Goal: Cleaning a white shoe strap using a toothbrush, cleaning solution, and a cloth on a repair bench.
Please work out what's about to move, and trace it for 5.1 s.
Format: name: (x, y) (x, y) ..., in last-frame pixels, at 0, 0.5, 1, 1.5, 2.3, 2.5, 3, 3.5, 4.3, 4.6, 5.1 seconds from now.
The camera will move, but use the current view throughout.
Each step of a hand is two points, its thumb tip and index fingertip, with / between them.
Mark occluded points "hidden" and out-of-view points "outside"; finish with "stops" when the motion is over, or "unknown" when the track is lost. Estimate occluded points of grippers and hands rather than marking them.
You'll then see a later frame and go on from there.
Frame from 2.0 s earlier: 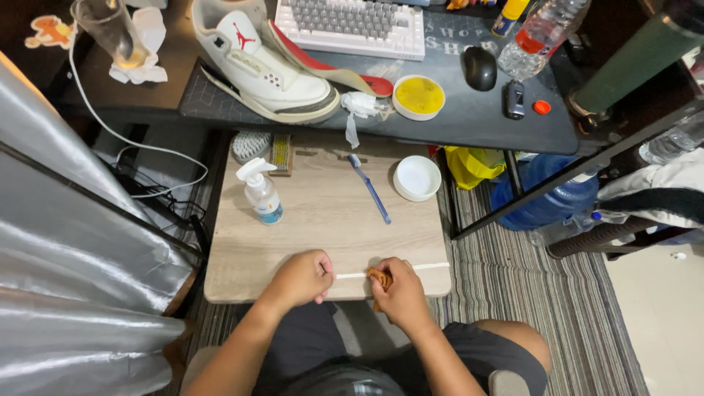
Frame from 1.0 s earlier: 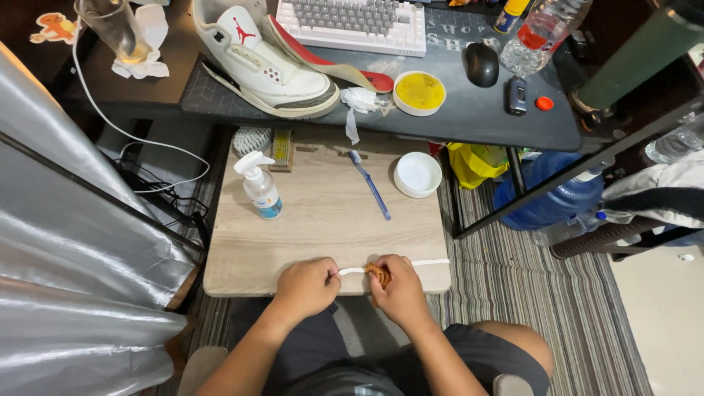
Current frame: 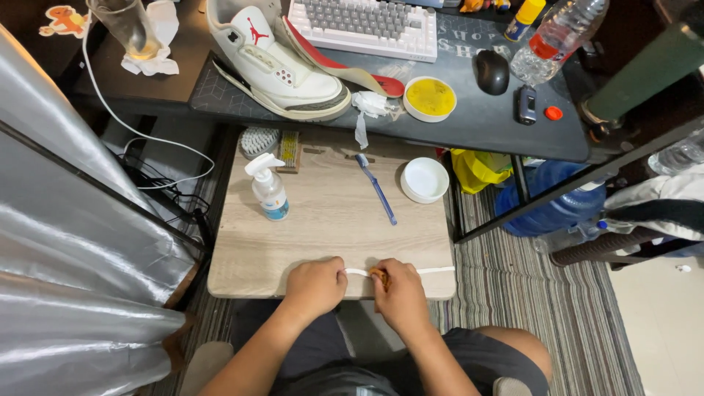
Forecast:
white flat shoelace: (360, 273) (402, 273) (360, 271) (407, 270) (407, 268) (408, 267) (406, 268) (408, 267) (408, 267) (423, 267) (412, 263)
orange cloth: (380, 276) (352, 277) (375, 277) (351, 278) (352, 280) (353, 279) (351, 273) (354, 276) (355, 274) (369, 261) (354, 256)
left hand: (340, 272)/(338, 278) (340, 272)/(336, 279) (339, 273)/(336, 279) (335, 274)/(326, 281) (351, 265)/(340, 253) (346, 266)/(342, 254) (340, 261)/(341, 253) (338, 266)/(343, 254) (333, 272)/(332, 268) (331, 277)/(331, 271) (338, 279)/(339, 269)
right hand: (376, 277)/(376, 269) (351, 283)/(351, 279) (377, 278)/(379, 277) (350, 251)/(352, 244) (352, 250)/(351, 248) (353, 250)/(353, 248) (338, 267)/(345, 244) (349, 262)/(347, 251) (353, 254)/(354, 249) (386, 242)/(382, 239) (353, 258)/(368, 229)

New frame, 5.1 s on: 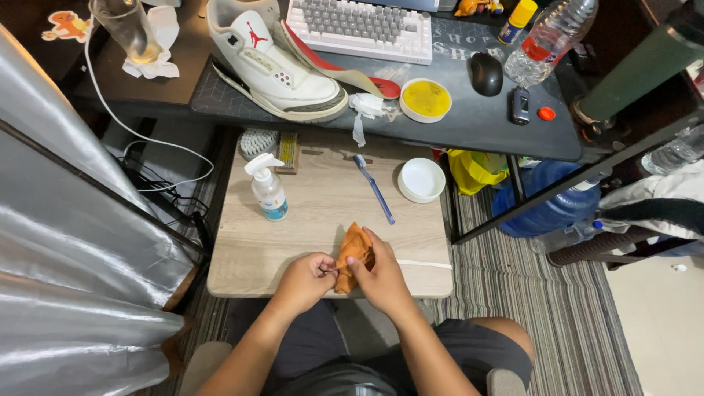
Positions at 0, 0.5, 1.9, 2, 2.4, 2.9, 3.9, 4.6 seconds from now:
white flat shoelace: (409, 262) (420, 263) (399, 271) (396, 272) (408, 269) (357, 268) (386, 265) (403, 259)
orange cloth: (352, 255) (360, 259) (350, 272) (347, 273) (363, 280) (373, 271) (343, 270) (369, 260)
left hand: (336, 278)/(337, 269) (335, 278)/(336, 272) (331, 279)/(338, 281) (331, 281)/(334, 286) (329, 276)/(330, 277) (330, 273)/(332, 275) (323, 290)/(334, 271) (326, 288)/(336, 271)
right hand: (351, 257)/(365, 229) (368, 268)/(376, 242) (357, 296)/(350, 274) (353, 296)/(345, 274) (369, 287)/(366, 270) (379, 277)/(376, 262) (348, 291)/(341, 268) (373, 281)/(368, 263)

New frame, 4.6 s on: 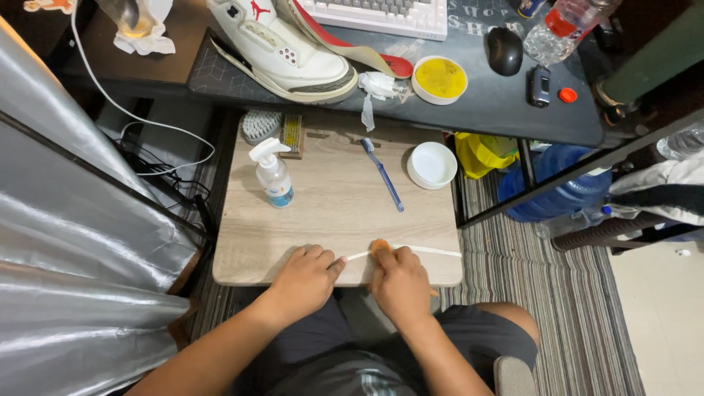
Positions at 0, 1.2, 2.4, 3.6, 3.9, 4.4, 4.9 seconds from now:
white flat shoelace: (414, 247) (394, 253) stops
orange cloth: (378, 249) (350, 261) (350, 258) (353, 257) (345, 258) stops
left hand: (335, 276)/(345, 259) (333, 283)/(337, 270) (339, 262)/(334, 261) (342, 265)/(336, 256) (329, 263)/(328, 261) (334, 272)/(342, 251) (334, 268)/(338, 268)
right hand: (383, 270)/(377, 251) (356, 286)/(349, 265) (356, 276)/(350, 255) (366, 275)/(350, 255) (350, 280)/(346, 271) (343, 282)/(340, 259) (344, 285)/(343, 267)

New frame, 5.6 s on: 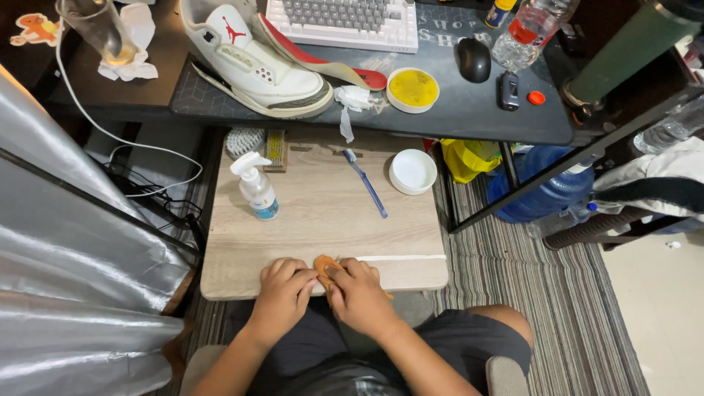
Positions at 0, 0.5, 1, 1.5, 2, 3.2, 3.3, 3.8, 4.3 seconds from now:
white flat shoelace: (383, 257) (383, 256) (386, 257) (389, 258) (396, 257) (396, 260) (405, 258) (376, 258) (389, 260)
orange cloth: (326, 268) (329, 266) (329, 267) (338, 277) (349, 269) (344, 269) (360, 287) (410, 292) (341, 268)
left hand: (315, 283)/(318, 277) (326, 274)/(317, 271) (320, 273)/(323, 269) (327, 274)/(319, 271) (329, 277)/(319, 269) (331, 272)/(328, 273) (332, 272)/(327, 271) (327, 264)/(330, 263) (328, 271)/(329, 272)
right hand: (333, 288)/(326, 271) (334, 279)/(330, 268) (335, 276)/(328, 267) (342, 277)/(338, 265) (356, 273)/(350, 261) (349, 274)/(341, 264) (371, 267)/(360, 253) (415, 266)/(407, 260) (348, 286)/(339, 273)

